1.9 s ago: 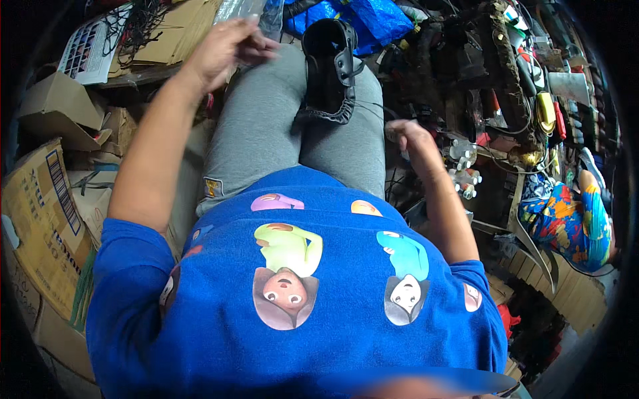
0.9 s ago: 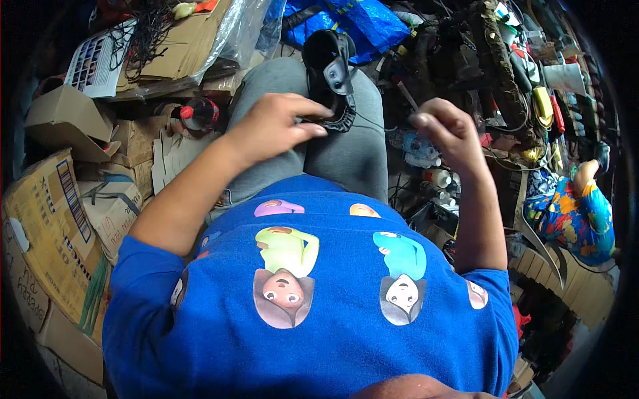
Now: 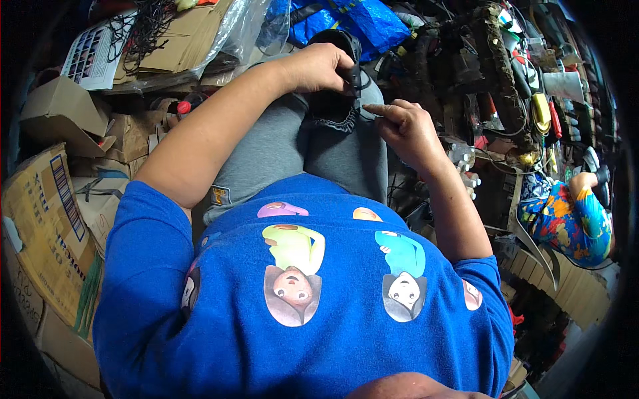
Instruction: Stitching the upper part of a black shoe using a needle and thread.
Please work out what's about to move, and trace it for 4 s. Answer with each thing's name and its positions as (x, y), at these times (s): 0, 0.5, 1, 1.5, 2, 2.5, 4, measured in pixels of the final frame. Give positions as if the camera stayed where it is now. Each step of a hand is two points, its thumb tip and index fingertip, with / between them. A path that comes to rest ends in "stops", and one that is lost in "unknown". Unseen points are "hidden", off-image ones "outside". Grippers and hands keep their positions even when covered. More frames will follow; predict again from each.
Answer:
black thread: (367, 115) (347, 106) (324, 97) (301, 89) (340, 99) (253, 75) (251, 84)
left hand: (344, 92)/(350, 83) (347, 92)/(360, 87) (346, 92)/(356, 85) (303, 61)/(330, 53) (318, 101)/(326, 93) (320, 102)/(327, 96) (328, 104)/(329, 97)
right hand: (385, 125)/(369, 108) (380, 114)/(365, 101) (382, 108)/(371, 100) (370, 120)/(361, 108) (381, 120)/(359, 104) (375, 113)/(359, 103) (364, 113)/(353, 99)

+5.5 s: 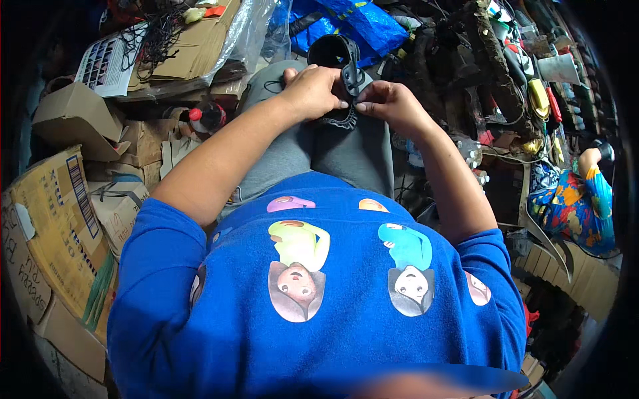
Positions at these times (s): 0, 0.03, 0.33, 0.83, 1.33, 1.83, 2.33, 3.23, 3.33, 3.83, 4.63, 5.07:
black thread: (272, 86) (271, 85) (362, 107) (377, 100) (369, 104) (364, 97) (364, 101) (388, 150) (388, 149) (364, 85) (373, 103) (368, 105)
metal sewing needle: hidden hidden (365, 107) (390, 86) (382, 88) (375, 91) (367, 94) (356, 106) (360, 107) hidden hidden (380, 107)
left hand: (342, 107)/(339, 95) (342, 108)/(340, 97) (325, 107)/(324, 100) (340, 109)/(336, 106) (294, 107)/(305, 103) (263, 68)/(265, 79) (328, 93)/(327, 63) (344, 98)/(352, 91) (341, 102)/(352, 96) (335, 108)/(348, 105) (308, 117)/(311, 100) (292, 41)/(285, 73)
right hand: (360, 107)/(357, 101) (359, 106)/(358, 103) (370, 110)/(372, 108) (391, 85)/(394, 80) (386, 109)/(384, 107) (436, 71)/(424, 72) (380, 98)/(377, 91) (361, 110)/(359, 103) (366, 111)/(362, 103) (374, 113)/(364, 112) (431, 99)/(421, 103) (382, 110)/(391, 114)

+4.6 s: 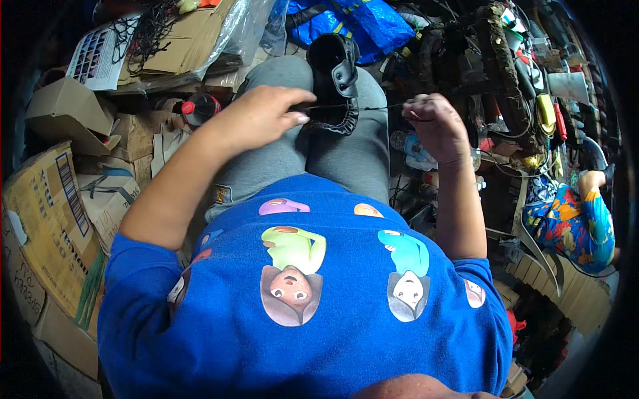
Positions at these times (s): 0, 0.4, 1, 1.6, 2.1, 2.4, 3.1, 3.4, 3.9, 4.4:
black thread: (374, 108) (369, 109) (377, 110) (365, 122) (363, 116) (361, 117) (338, 98) (327, 90) (310, 77) (283, 87)
metal sewing needle: hidden (381, 110) hidden hidden (361, 111) (359, 110) (366, 110) (365, 112) (357, 106) (357, 105)
left hand: (305, 119)/(309, 100) (291, 38)/(282, 72) (280, 30)/(279, 34) (349, 97)/(337, 81) (344, 93)/(349, 88) (325, 101)/(343, 93) (350, 98)/(360, 96) (352, 99)/(361, 95) (302, 58)/(317, 43) (245, 72)/(265, 54)
right hand: (437, 108)/(425, 112) (383, 114)/(392, 118) (450, 105)/(431, 99) (371, 133)/(381, 134) (381, 130)/(370, 113) (378, 126)/(367, 111) (380, 119)/(369, 109) (370, 120)/(366, 110) (368, 118)/(362, 107) (373, 128)/(363, 110)

